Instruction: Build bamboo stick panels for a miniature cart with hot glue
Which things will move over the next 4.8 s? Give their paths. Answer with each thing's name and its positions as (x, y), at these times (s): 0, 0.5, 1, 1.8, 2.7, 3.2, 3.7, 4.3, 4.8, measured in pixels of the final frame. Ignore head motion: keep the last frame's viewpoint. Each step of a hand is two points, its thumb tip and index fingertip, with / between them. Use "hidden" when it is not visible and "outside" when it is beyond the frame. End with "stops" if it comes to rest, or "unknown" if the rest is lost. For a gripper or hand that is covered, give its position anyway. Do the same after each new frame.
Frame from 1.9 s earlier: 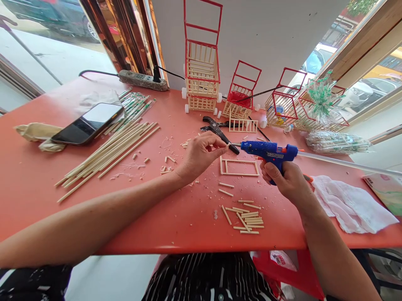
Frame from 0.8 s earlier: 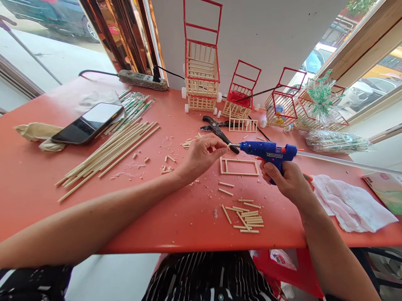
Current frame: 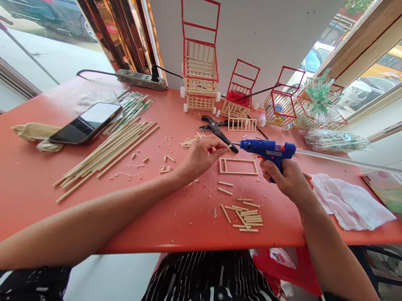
blue hot glue gun: (268, 150) (275, 149) (266, 155) (264, 154) (264, 154) (264, 155) (264, 154) (262, 154) (308, 152)
short bamboo stick: (228, 146) (221, 140) (224, 142) (223, 141) (223, 141) (223, 141) (223, 142) (224, 143) (225, 146)
left hand: (228, 149)/(228, 152) (227, 138)/(219, 138) (228, 138)/(221, 142) (227, 139)/(220, 141) (227, 140)/(220, 142) (227, 139)/(219, 142) (227, 139)/(219, 142) (228, 140)/(221, 144) (233, 145)/(223, 146)
right hand: (262, 159)/(264, 172) (268, 161)/(265, 170) (257, 164)/(262, 175) (256, 164)/(266, 176) (257, 164)/(267, 178) (256, 164)/(267, 178) (257, 164)/(268, 178) (259, 164)/(258, 152) (309, 161)/(308, 148)

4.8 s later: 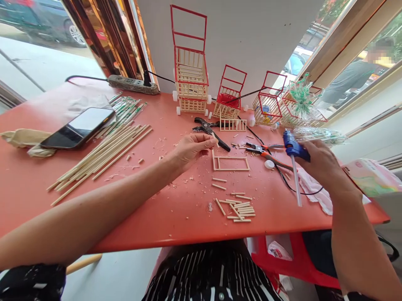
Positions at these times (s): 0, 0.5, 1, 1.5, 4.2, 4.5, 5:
blue hot glue gun: (293, 146) (286, 153) stops
short bamboo stick: (217, 144) (223, 149) (229, 154) (228, 157) (243, 149) stops
rectangular bamboo frame: (231, 163) (231, 163) (231, 163) (231, 163) (220, 168) (221, 165) (232, 173)
left hand: (223, 142)/(215, 144) (232, 152)/(222, 154) (236, 161)/(225, 160) (236, 164)/(224, 165) (219, 150)/(216, 146) (217, 149)/(212, 147) (222, 168)/(209, 163)
right hand: (294, 155)/(293, 143) (289, 158)/(288, 148) (231, 158)/(231, 159) (226, 162)/(229, 161) (245, 146)/(244, 149) (246, 147)/(246, 150) (246, 148)/(246, 152)

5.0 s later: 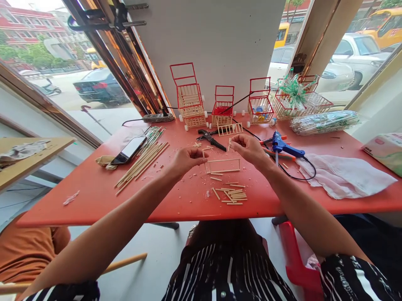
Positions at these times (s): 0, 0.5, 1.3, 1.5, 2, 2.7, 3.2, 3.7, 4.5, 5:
short bamboo stick: (229, 145) (228, 145) (229, 148) (228, 148) (226, 149) stops
rectangular bamboo frame: (223, 166) (221, 153) (232, 143) (230, 144) stops
left hand: (212, 161)/(204, 160) (216, 150)/(209, 151) (223, 139)/(218, 144) (222, 141)/(217, 145) stops
right hand: (229, 143)/(232, 146) (227, 143)/(230, 145) (227, 145)/(230, 148) (227, 145)/(230, 148) (225, 147)/(227, 149) (225, 147)/(226, 149) (223, 146)/(223, 149) (224, 147)/(226, 151) (221, 146)/(227, 151) (225, 146)/(226, 151)

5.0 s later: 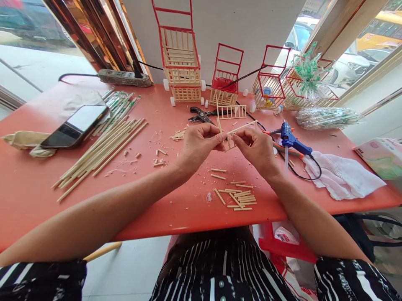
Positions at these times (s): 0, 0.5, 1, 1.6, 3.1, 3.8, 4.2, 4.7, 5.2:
rectangular bamboo frame: (239, 135) (238, 136) (237, 137) (234, 137) (236, 143) (238, 146) (237, 141) (237, 143) (236, 145)
left hand: (237, 133)/(225, 138) (236, 134)/(224, 139) (229, 131)/(217, 135) (226, 123)/(215, 130) (229, 137)/(222, 139) (231, 141)/(225, 144) (229, 136)/(223, 139) (231, 138)/(223, 142) (232, 144)/(226, 145)
right hand: (232, 136)/(233, 142) (232, 137)/(233, 143) (253, 120)/(255, 124) (247, 121)/(250, 133) (240, 131)/(238, 130) (230, 141)/(231, 142) (240, 131)/(237, 131) (229, 141)/(228, 148) (229, 144)/(229, 151)

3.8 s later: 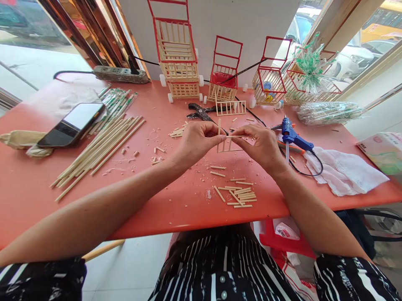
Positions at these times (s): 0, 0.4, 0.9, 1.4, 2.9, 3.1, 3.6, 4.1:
short bamboo stick: (230, 144) (228, 139) (229, 142) (228, 145) (228, 142) (227, 142) (227, 136) (227, 136)
rectangular bamboo frame: (237, 143) (236, 137) (237, 139) (236, 141) (236, 139) (235, 139) (234, 132) (236, 132)
left hand: (231, 137)/(225, 140) (229, 133)/(222, 135) (230, 135)/(222, 138) (231, 140)/(225, 142) (229, 136)/(224, 138) (229, 136)/(224, 138) (224, 131)/(217, 132) (226, 129)/(216, 130)
right hand: (229, 137)/(230, 139) (239, 126)/(236, 127) (228, 138)/(228, 145) (228, 141)/(229, 148) (229, 140)/(234, 149) (229, 140)/(234, 150) (257, 115)/(250, 130) (253, 116)/(250, 127)

